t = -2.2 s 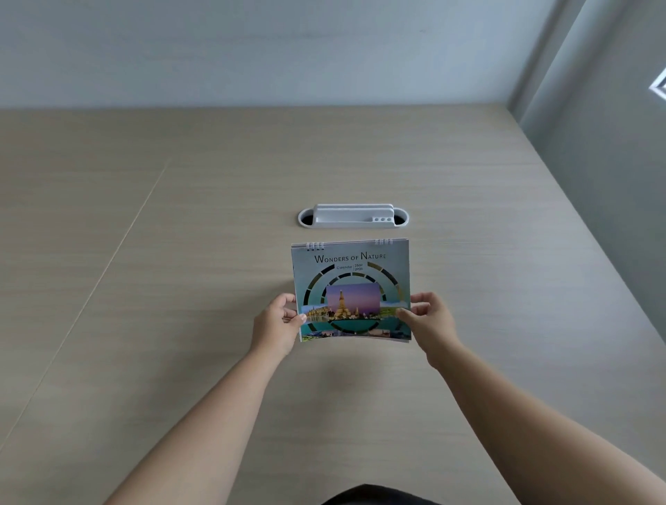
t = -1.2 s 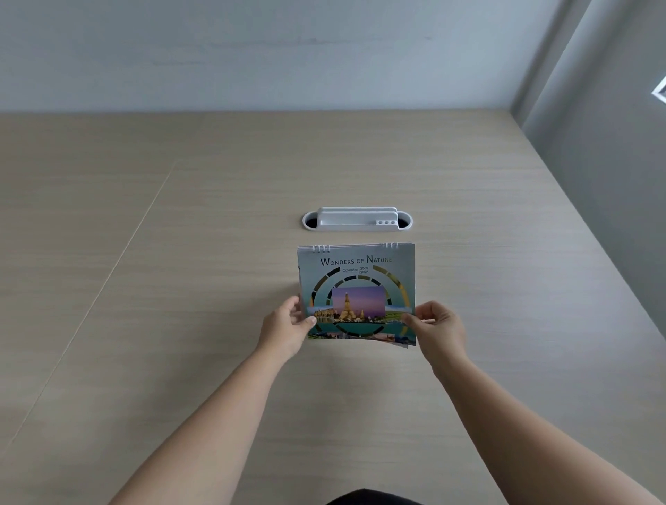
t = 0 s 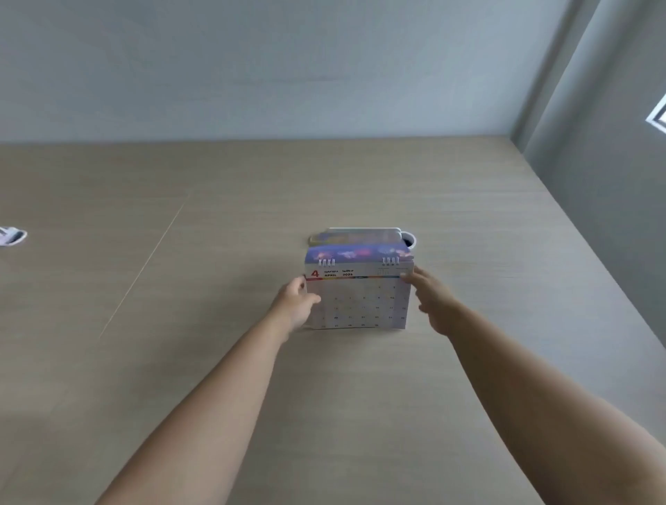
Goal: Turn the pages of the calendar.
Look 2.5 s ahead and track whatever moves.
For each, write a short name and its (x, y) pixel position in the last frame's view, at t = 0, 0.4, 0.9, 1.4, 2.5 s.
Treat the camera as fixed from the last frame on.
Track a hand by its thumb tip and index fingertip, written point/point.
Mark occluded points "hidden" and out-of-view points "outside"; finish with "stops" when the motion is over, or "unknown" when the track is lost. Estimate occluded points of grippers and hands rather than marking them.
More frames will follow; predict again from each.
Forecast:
spiral-bound desk calendar: (358, 293) (360, 301) (361, 311) (360, 307) (364, 279)
left hand: (320, 296)/(309, 276) (333, 320)/(313, 283) (302, 279)/(298, 252) (306, 241)/(306, 230) (313, 237)/(313, 254)
right hand: (402, 278)/(397, 263) (383, 304)/(413, 277) (424, 291)/(414, 298) (405, 315)/(397, 310) (408, 235)/(403, 249)

